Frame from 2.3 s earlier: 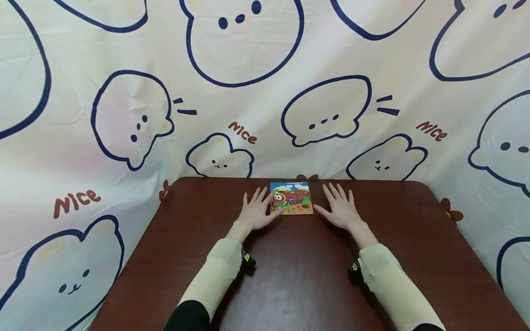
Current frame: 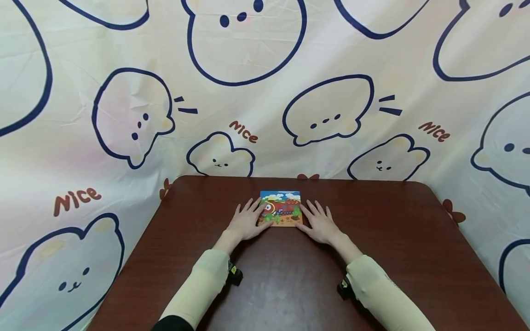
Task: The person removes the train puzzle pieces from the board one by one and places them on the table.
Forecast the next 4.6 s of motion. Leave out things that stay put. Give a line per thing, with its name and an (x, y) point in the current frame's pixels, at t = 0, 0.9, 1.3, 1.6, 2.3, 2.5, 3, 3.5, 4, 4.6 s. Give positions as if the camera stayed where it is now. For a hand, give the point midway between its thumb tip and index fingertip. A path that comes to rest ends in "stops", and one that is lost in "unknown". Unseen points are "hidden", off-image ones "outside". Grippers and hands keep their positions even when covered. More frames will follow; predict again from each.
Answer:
right hand: (293, 214) (290, 218) (288, 221) (286, 223) (287, 217) (289, 212) (287, 206) (283, 208) stops

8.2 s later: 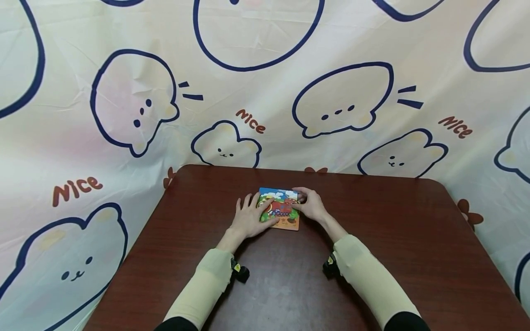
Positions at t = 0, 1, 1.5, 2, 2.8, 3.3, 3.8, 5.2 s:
white and red-brown puzzle piece: (292, 197) (292, 196) (302, 195) (317, 196) (340, 198) (347, 199) (351, 201) (352, 203)
right hand: (286, 197) (288, 197) (298, 194) (314, 195) (336, 197) (343, 197) (348, 200) (351, 195)

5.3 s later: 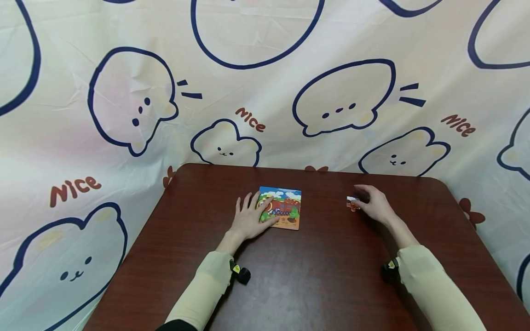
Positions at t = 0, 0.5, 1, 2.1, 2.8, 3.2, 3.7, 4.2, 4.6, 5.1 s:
blue and white puzzle piece: (281, 194) (281, 194) (281, 194) (281, 194) (282, 193) (281, 194) (281, 193) (282, 192) (290, 193) (307, 194)
right hand: (349, 193) (329, 189) (301, 188) (282, 194) (278, 195) (278, 196) (278, 195) (279, 194) (289, 194) (307, 194)

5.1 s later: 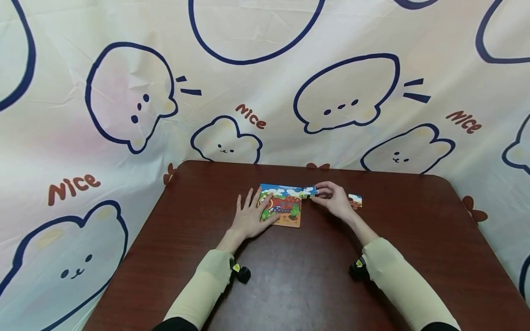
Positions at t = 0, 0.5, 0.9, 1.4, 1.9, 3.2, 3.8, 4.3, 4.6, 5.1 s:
blue and white puzzle piece: (308, 192) (322, 193) (329, 194) (333, 195) stops
right hand: (308, 192) (322, 194) (328, 194) (333, 196) (335, 198) (280, 189) (267, 192) stops

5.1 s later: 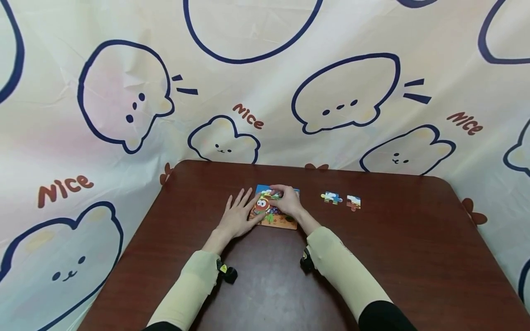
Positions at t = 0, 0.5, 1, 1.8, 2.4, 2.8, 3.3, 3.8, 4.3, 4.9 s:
blue, white and green puzzle piece: (267, 193) (268, 193) (268, 193) (267, 192) (268, 192) (270, 190) (287, 188) (301, 190) (311, 191) (310, 193)
right hand: (264, 193) (263, 194) (262, 194) (262, 192) (263, 191) (267, 190) (284, 188) (298, 188) (308, 189) (309, 193)

